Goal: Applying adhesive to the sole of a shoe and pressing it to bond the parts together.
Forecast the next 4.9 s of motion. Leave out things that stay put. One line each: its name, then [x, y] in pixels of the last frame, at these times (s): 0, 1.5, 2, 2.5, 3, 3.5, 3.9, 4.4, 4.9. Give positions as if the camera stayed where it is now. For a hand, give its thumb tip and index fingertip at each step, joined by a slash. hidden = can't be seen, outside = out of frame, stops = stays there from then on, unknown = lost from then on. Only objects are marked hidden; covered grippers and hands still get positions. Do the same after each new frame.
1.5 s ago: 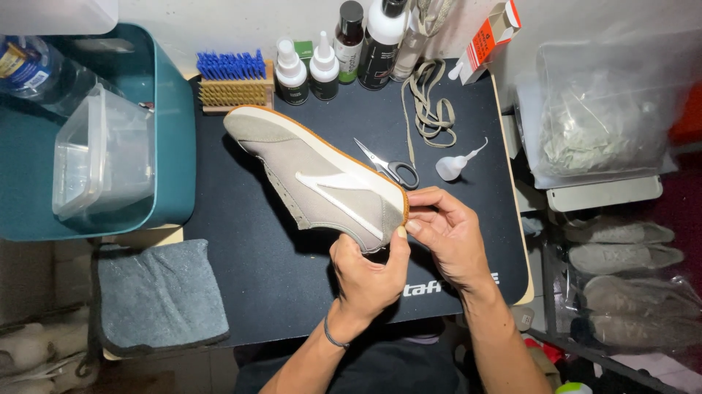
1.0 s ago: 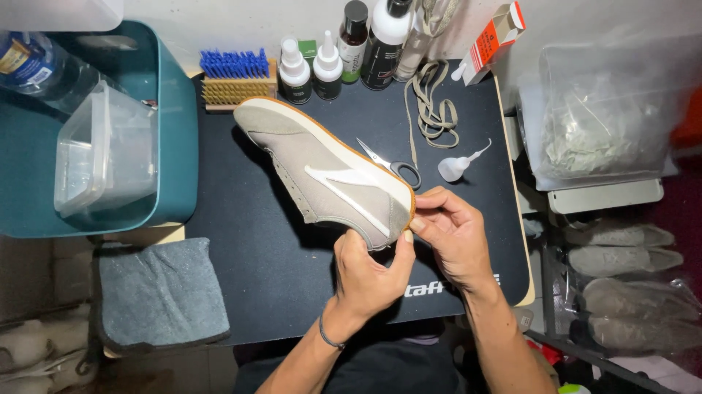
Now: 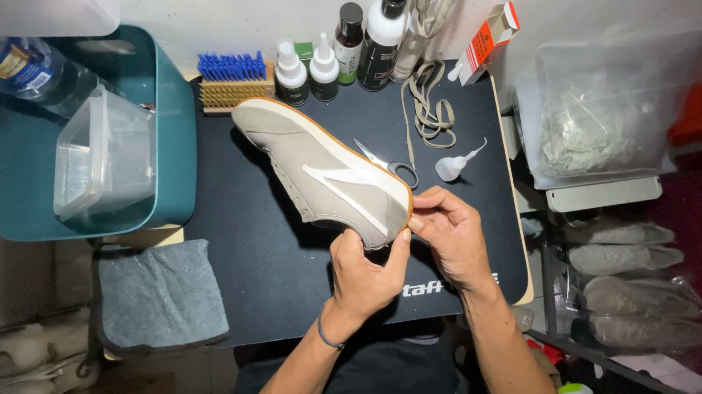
right hand: [410, 218]/[413, 204] [407, 221]/[409, 208] [408, 222]/[410, 209] [409, 222]/[412, 208] [409, 218]/[407, 207] [414, 210]/[411, 200] [419, 208]/[414, 192] [417, 216]/[421, 188] [411, 224]/[418, 187]

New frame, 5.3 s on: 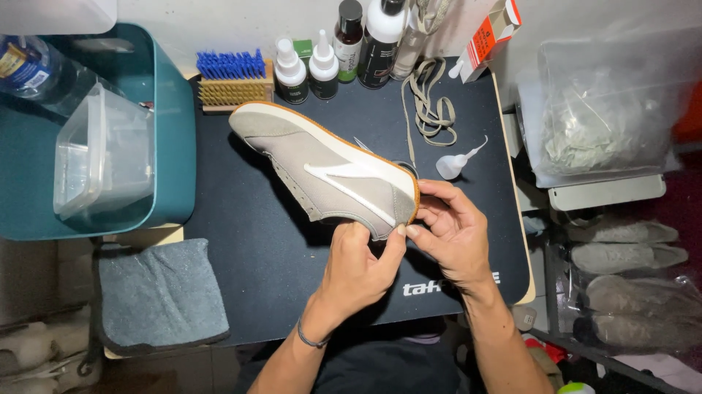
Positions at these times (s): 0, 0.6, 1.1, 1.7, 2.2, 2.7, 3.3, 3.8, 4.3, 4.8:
left hand: [394, 234]/[387, 237] [395, 232]/[383, 239] [402, 235]/[385, 243] [400, 237]/[384, 241] [394, 233]/[380, 230] [400, 235]/[384, 237] [409, 234]/[389, 230] [404, 234]/[389, 231] [406, 229]/[391, 230] [397, 227]/[380, 231]
right hand: [404, 229]/[418, 188] [408, 225]/[420, 188] [414, 221]/[417, 189] [411, 224]/[414, 191] [409, 226]/[411, 197] [406, 229]/[408, 199] [406, 230]/[410, 200] [406, 231]/[410, 201] [404, 232]/[408, 202] [411, 221]/[411, 197]

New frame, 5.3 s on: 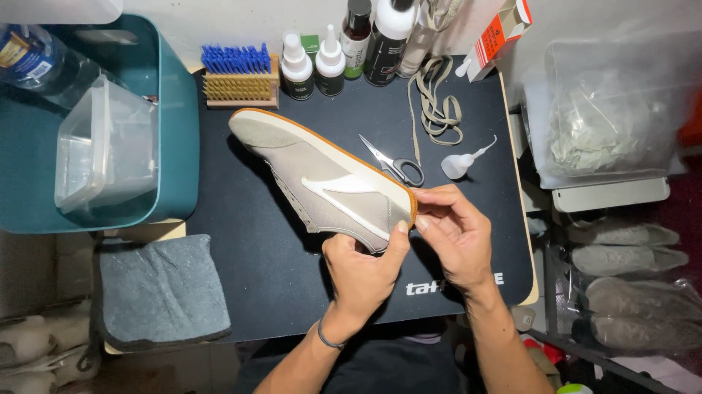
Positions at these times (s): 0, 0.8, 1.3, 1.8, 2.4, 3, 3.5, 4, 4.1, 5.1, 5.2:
grey sneaker with white stripe and gum sole: [324, 181] [328, 174] [331, 164] [340, 159] [341, 157] [332, 161] [338, 155] [338, 156] [332, 164] stops
left hand: [400, 232]/[380, 232] [396, 232]/[384, 240] [395, 237]/[391, 220] [403, 227]/[392, 218] [403, 225]/[392, 223] [405, 226]/[391, 229] [414, 218]/[405, 197] [410, 223]/[405, 194] [411, 226]/[406, 196] stops
right hand: [416, 217]/[416, 194] [422, 213]/[418, 196] [428, 209]/[424, 187] [426, 220]/[430, 184] [426, 219]/[431, 183] [422, 224]/[425, 185] [424, 217]/[422, 179] [421, 222]/[418, 183] [424, 223]/[417, 185] [421, 220]/[410, 192] [422, 222]/[409, 194]

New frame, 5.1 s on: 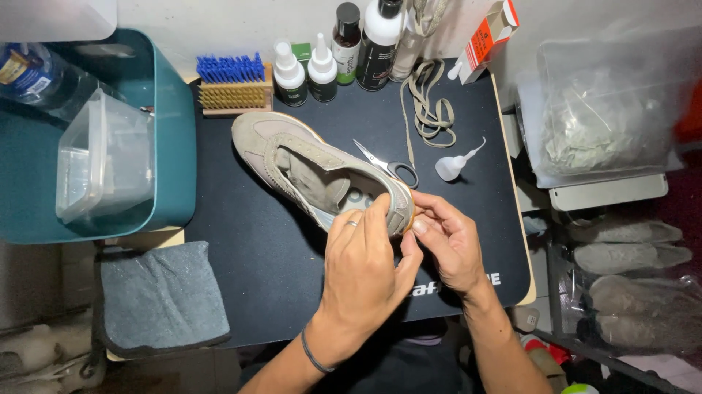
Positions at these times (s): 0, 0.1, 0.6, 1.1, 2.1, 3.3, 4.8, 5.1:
grey sneaker with white stripe and gum sole: [320, 174] [322, 172] [315, 170] [311, 171] [304, 167] [301, 170] stops
small translucent glue bottle with thin nozzle: [450, 166] [450, 166] [450, 166] [450, 166] [450, 167] [498, 209] stops
left hand: [406, 231]/[390, 195] [405, 232]/[393, 196] [383, 242]/[377, 203] [375, 249]/[384, 221] [387, 256]/[387, 239] [386, 216]/[393, 175] stops
right hand: [415, 222]/[404, 195] [415, 224]/[403, 197] [395, 236]/[392, 215] [395, 240]/[394, 221] [437, 182]/[458, 159] [486, 216]/[497, 200] [498, 214]/[492, 201] [494, 218]/[489, 211]

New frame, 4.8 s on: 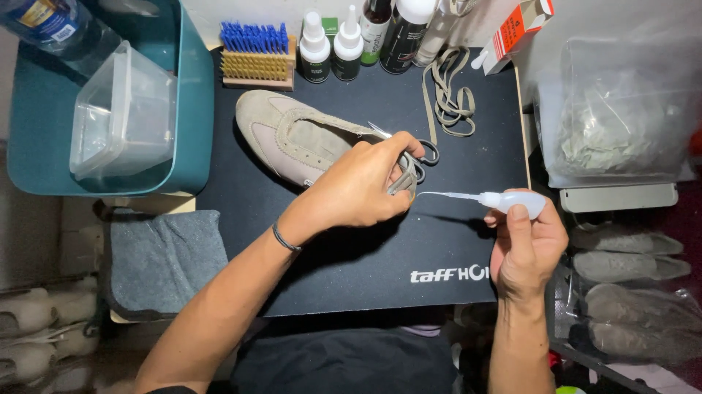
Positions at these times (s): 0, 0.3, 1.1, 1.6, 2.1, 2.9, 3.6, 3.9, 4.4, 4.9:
grey sneaker with white stripe and gum sole: [322, 144] [323, 144] [322, 144] [322, 145] [322, 144] [321, 144] [324, 145] [321, 151] [325, 160] [322, 159]
small translucent glue bottle with thin nozzle: [518, 204] [514, 205] [513, 207] [513, 204] [510, 202] [511, 203] [518, 202] [539, 196] [511, 194] [477, 154]
left hand: [402, 197]/[417, 159] [404, 197]/[417, 159] [403, 196]/[417, 158] [403, 196]/[416, 158] [402, 197]/[415, 159] [402, 197]/[415, 158] [404, 202]/[418, 153] [408, 202]/[414, 147] [396, 231]/[409, 179] [384, 235]/[381, 198]
right hand: [517, 204]/[511, 192] [512, 208]/[507, 201] [509, 209]/[507, 204] [507, 207]/[506, 201] [507, 204]/[505, 199] [507, 204]/[504, 199] [516, 203]/[511, 196] [544, 197]/[533, 190] [506, 198]/[519, 192] [468, 156]/[480, 144]

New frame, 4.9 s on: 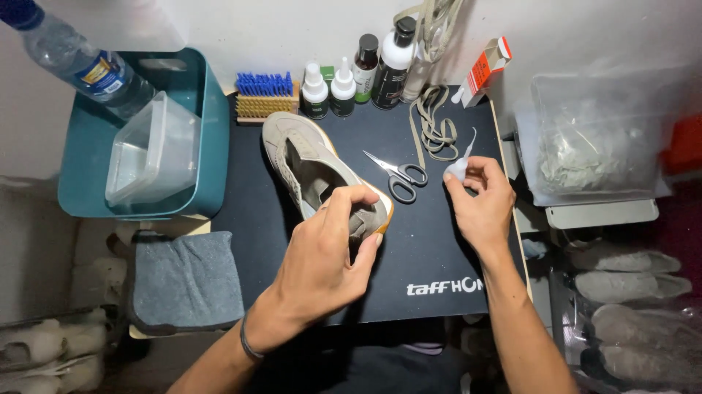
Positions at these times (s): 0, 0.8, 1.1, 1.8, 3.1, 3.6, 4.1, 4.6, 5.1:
left hand: [374, 239]/[370, 206] [363, 236]/[353, 199] [362, 240]/[355, 193] [358, 243]/[356, 200] [376, 254]/[378, 200] [378, 242]/[368, 191] [380, 245]/[356, 180] [380, 248]/[365, 189] [375, 241]/[364, 185]
right hand: [449, 174]/[459, 164] [378, 224]/[390, 185] [374, 229]/[381, 194] [375, 232]/[383, 198] [391, 233]/[397, 194] [389, 232]/[399, 191] stops

